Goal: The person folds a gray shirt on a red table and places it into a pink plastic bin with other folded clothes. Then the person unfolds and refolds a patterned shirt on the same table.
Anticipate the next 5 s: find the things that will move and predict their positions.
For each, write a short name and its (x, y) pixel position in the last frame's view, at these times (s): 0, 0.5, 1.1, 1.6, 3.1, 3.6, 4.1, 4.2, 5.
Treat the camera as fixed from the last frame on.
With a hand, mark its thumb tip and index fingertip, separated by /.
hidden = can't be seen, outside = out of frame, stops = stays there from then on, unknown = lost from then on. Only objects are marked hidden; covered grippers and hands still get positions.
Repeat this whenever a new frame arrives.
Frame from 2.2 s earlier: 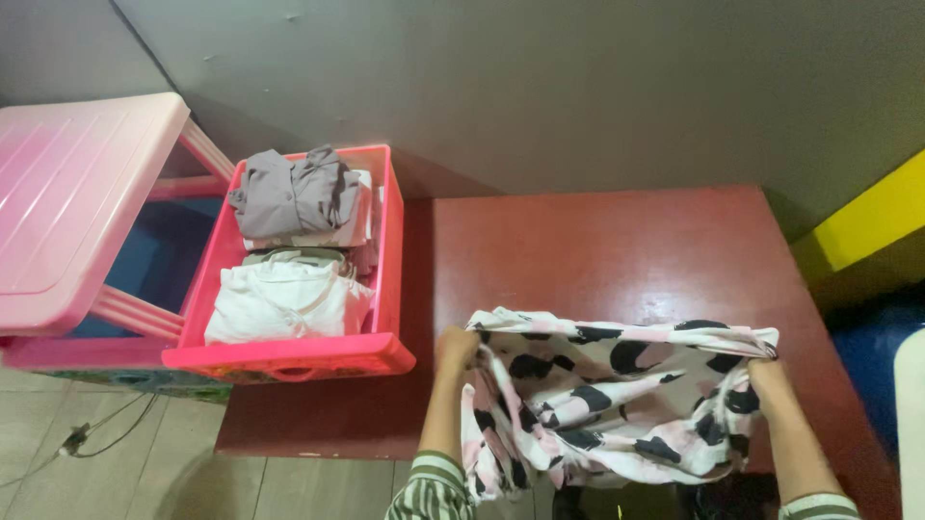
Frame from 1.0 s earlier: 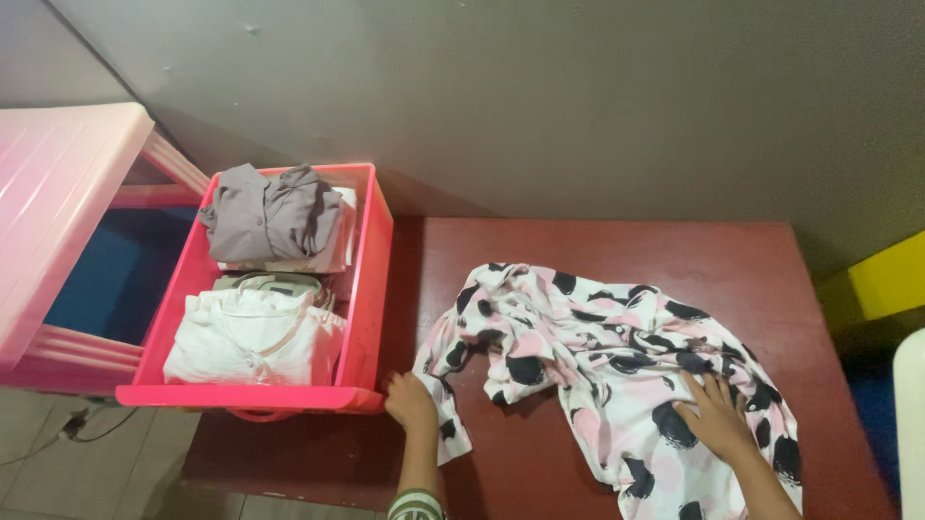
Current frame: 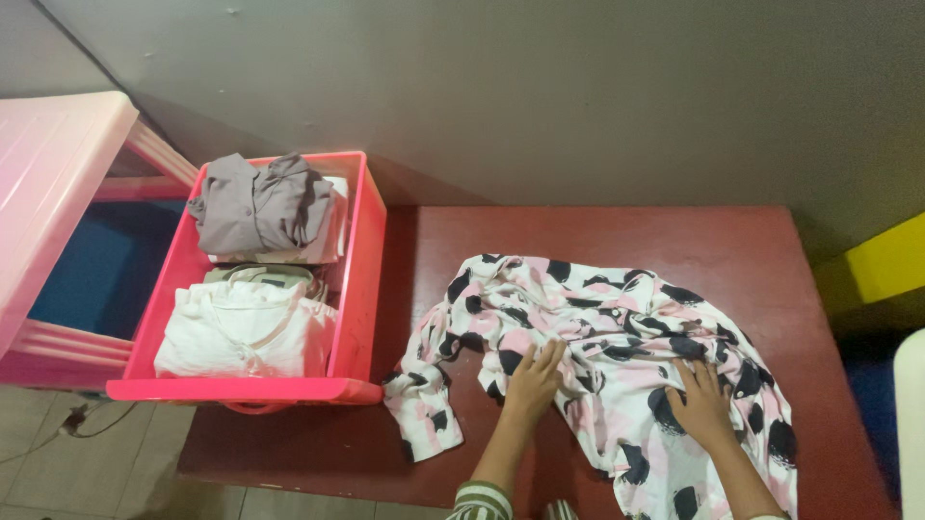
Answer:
white shirt with pink and black pattern: (607, 347) (593, 342) (605, 349) (605, 343) (604, 347) (600, 357) (589, 354) (588, 355) (600, 359)
left hand: (556, 378)/(556, 372) (429, 395)/(418, 403) (418, 377)/(412, 368) (468, 351)/(463, 332) (567, 422)/(559, 397) (563, 444)/(557, 444) (565, 444)/(563, 428) (580, 439)/(575, 424) (573, 413)/(581, 410)
right hand: (665, 388)/(674, 353) (663, 387)/(673, 354) (743, 435)/(769, 437) (739, 429)/(755, 427) (672, 390)/(679, 377) (660, 452)/(670, 457) (622, 445)/(623, 422) (621, 442)/(621, 427) (630, 411)/(635, 400)

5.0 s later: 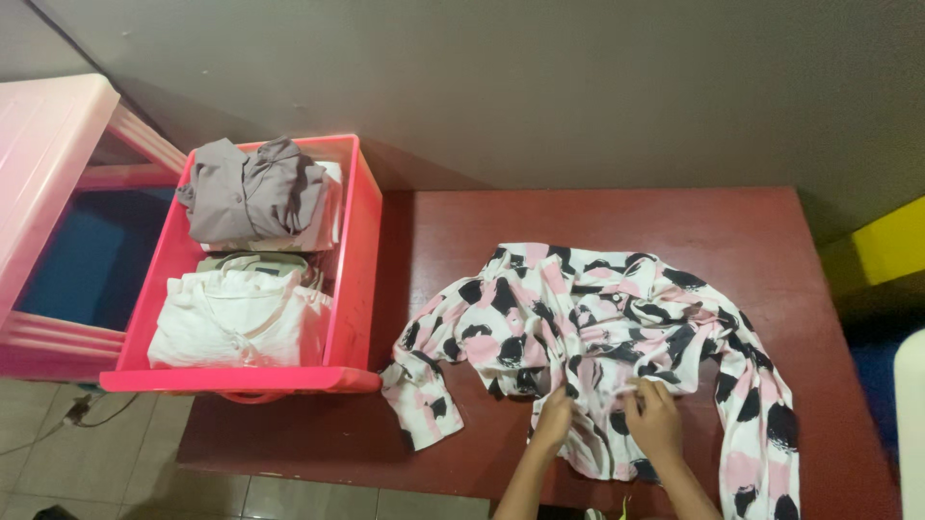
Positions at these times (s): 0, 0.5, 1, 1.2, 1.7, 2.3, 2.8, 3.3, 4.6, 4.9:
white shirt with pink and black pattern: (600, 344) (592, 340) (593, 335) (594, 331) (591, 333) (589, 332) (590, 333) (589, 335) stops
left hand: (572, 397)/(580, 395) (580, 396)/(568, 384) (596, 388)/(590, 386) (601, 385)/(594, 376) (591, 371)/(589, 373) (590, 372)/(592, 371) (594, 380)/(593, 374) (596, 380)/(592, 378) (563, 380)/(557, 363) (572, 382)/(554, 375)
right hand: (629, 395)/(634, 384) (606, 389)/(608, 383) (608, 390)/(607, 381) (608, 389)/(606, 380) (600, 378)/(599, 374) (601, 380)/(600, 375) (602, 380)/(600, 374) (599, 382)/(599, 378) (597, 420)/(593, 391) (617, 392)/(625, 390)

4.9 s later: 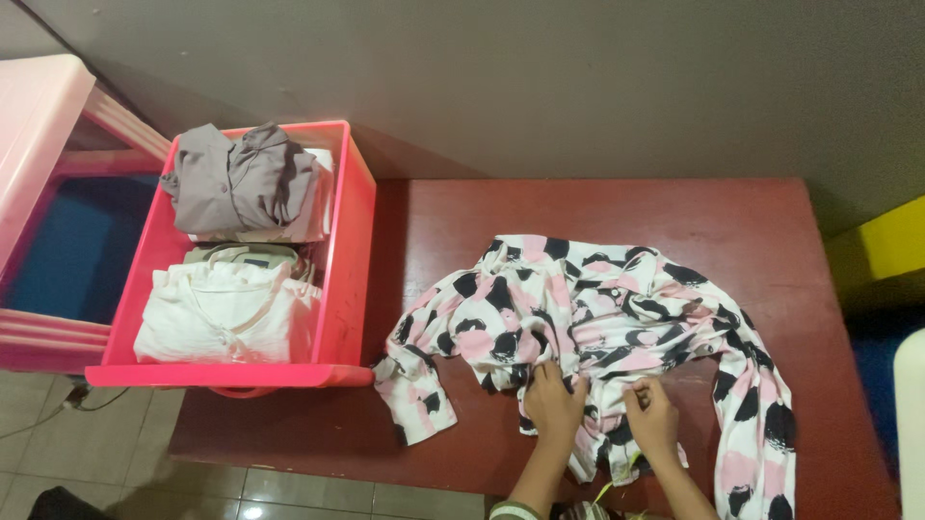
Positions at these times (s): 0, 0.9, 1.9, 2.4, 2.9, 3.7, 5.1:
left hand: (576, 378)/(558, 371) (588, 351)/(584, 345) (595, 349)/(593, 345) (595, 352)/(592, 349) (590, 349)/(594, 349) (582, 368)/(563, 361) (598, 322)/(590, 318)
right hand: (622, 389)/(630, 387) (610, 357)/(614, 357) (603, 349)/(602, 342) (602, 351)/(599, 346) (603, 347)/(603, 345) (610, 384)/(615, 380) (611, 331)/(609, 330)

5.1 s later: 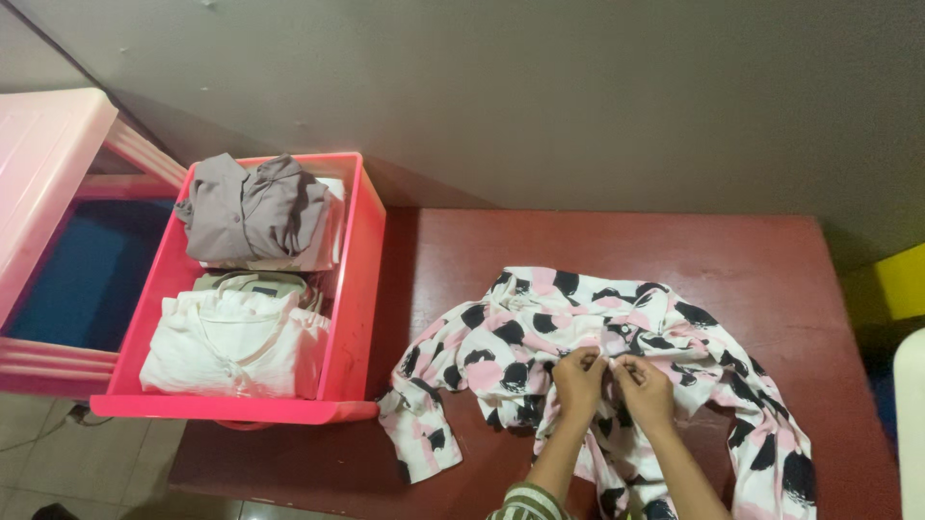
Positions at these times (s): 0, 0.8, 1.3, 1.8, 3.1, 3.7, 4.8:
left hand: (604, 357)/(596, 352) (599, 378)/(600, 370) (600, 380)/(598, 373) (603, 379)/(599, 370) (585, 387)/(583, 378) (584, 395)/(581, 380) (569, 373)/(570, 380)
right hand: (617, 366)/(615, 364) (609, 378)/(607, 372) (609, 376)/(608, 371) (615, 377)/(610, 371) (601, 458)/(604, 449) (613, 406)/(628, 397) (651, 348)/(653, 344)

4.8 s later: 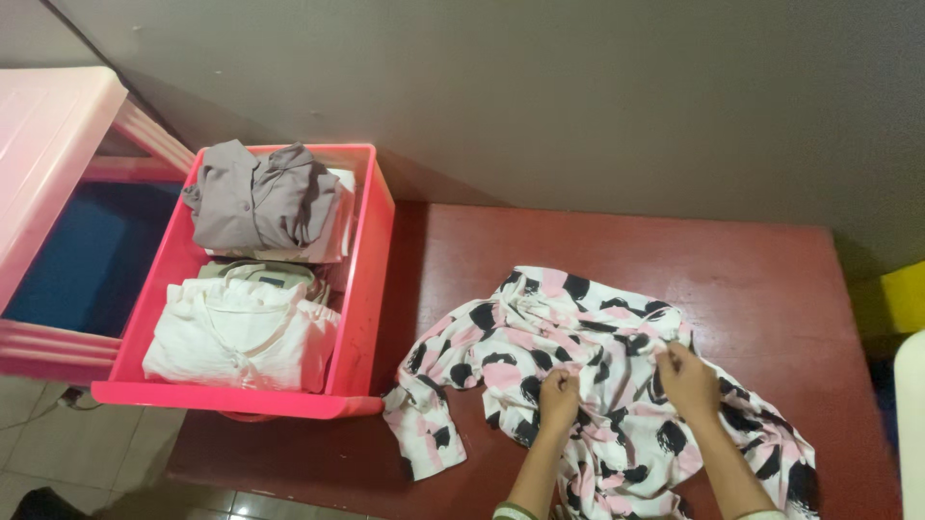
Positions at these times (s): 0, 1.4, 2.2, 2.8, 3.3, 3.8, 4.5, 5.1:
white shirt with pink and black pattern: (607, 387) (611, 386) (611, 390) (611, 406) (606, 400) (608, 374) (610, 376) (612, 392)
left hand: (574, 377)/(575, 384) (581, 387)/(575, 371) (582, 405)/(573, 399) (584, 374)/(582, 368) (570, 377)/(554, 338) (553, 345)/(544, 338) (597, 388)/(587, 371) (598, 384)/(578, 372)
right hand: (659, 354)/(661, 350) (631, 417)/(657, 373) (635, 417)/(649, 392) (635, 392)/(636, 382) (624, 383)/(631, 368) (657, 296)/(661, 265) (615, 402)/(634, 384) (644, 377)/(649, 371)

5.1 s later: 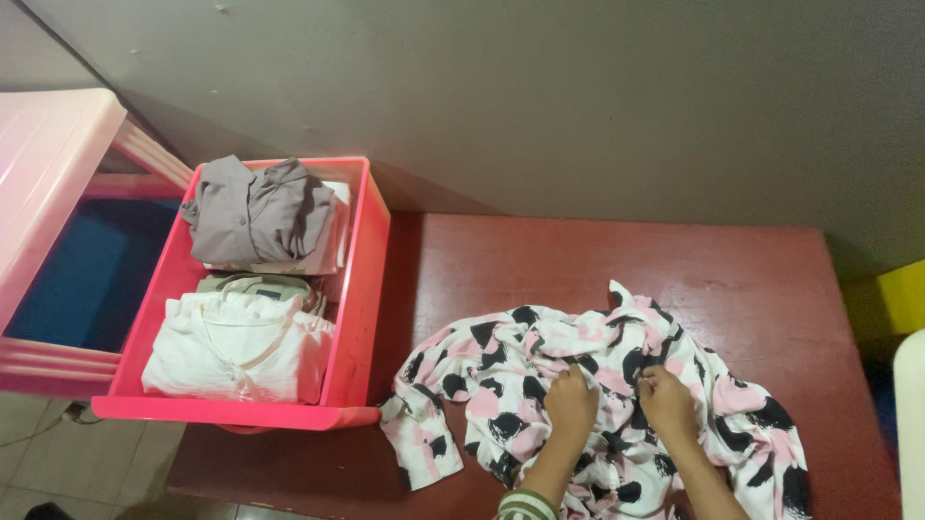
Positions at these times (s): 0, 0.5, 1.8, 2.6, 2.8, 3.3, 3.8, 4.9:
left hand: (596, 390)/(576, 377) (574, 349)/(571, 345) (600, 325)/(601, 314) (613, 325)/(604, 311) (612, 325)/(600, 310) (610, 336)/(592, 321) (608, 348)/(604, 334) (563, 353)/(557, 349)
right hand: (642, 381)/(647, 376) (631, 362)/(637, 364) (645, 323)/(643, 320) (626, 324)/(625, 323) (622, 328)/(622, 330) (621, 337)/(618, 337) (617, 347)/(614, 339) (602, 416)/(601, 407)

